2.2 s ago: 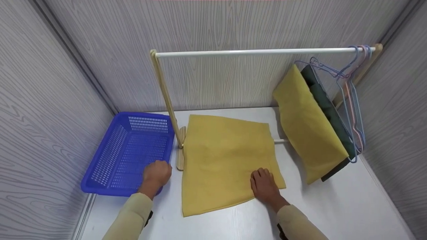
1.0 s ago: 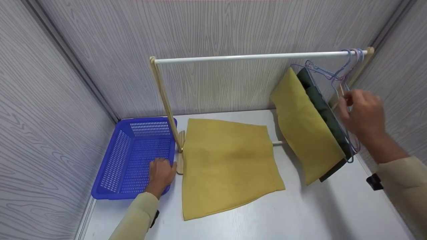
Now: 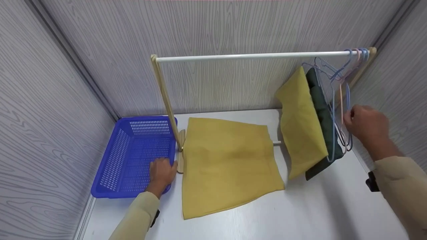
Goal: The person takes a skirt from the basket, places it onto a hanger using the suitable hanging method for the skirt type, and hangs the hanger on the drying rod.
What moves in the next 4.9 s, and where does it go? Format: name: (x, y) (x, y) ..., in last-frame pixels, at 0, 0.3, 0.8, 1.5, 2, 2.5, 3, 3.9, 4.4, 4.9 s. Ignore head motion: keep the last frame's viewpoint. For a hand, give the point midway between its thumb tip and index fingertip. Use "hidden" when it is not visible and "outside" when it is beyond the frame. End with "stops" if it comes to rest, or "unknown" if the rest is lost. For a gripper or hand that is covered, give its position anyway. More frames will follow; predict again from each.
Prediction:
blue wire hanger: (348, 105) (347, 104) (352, 99) (352, 106) (350, 119) (345, 131) (339, 147) (317, 177) (312, 186) (295, 188)
right hand: (346, 113) (345, 112) (355, 108) (353, 117) (352, 132) (345, 144) (335, 144) (316, 169) (307, 180) (288, 184)

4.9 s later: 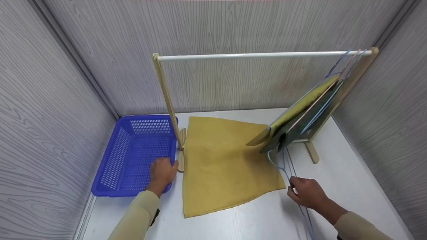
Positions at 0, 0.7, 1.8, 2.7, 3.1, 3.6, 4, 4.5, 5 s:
yellow skirt: (230, 164) (230, 164) (230, 164) (230, 164) (228, 165) (226, 165) (223, 165) (219, 159) (219, 160)
blue wire hanger: (295, 187) (250, 182) (267, 163) (286, 150) (290, 156) (287, 154) (285, 152) (281, 149) (273, 153)
left hand: (171, 162) (171, 160) (196, 159) (258, 186) (257, 185) (254, 184) (251, 179) (247, 163) (248, 165)
right hand: (288, 183) (254, 181) (273, 159) (290, 144) (294, 150) (290, 151) (288, 151) (284, 149) (276, 148)

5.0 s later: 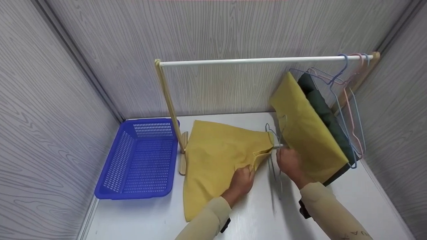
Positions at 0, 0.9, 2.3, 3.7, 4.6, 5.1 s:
yellow skirt: (221, 163) (224, 168) (227, 170) stops
blue wire hanger: (275, 157) (270, 161) (263, 168) (267, 169) (249, 165) (240, 162)
left hand: (250, 169) (256, 183) (237, 154) (264, 153) (248, 148) (238, 145)
right hand: (278, 152) (270, 152) (259, 166) (267, 169) stops

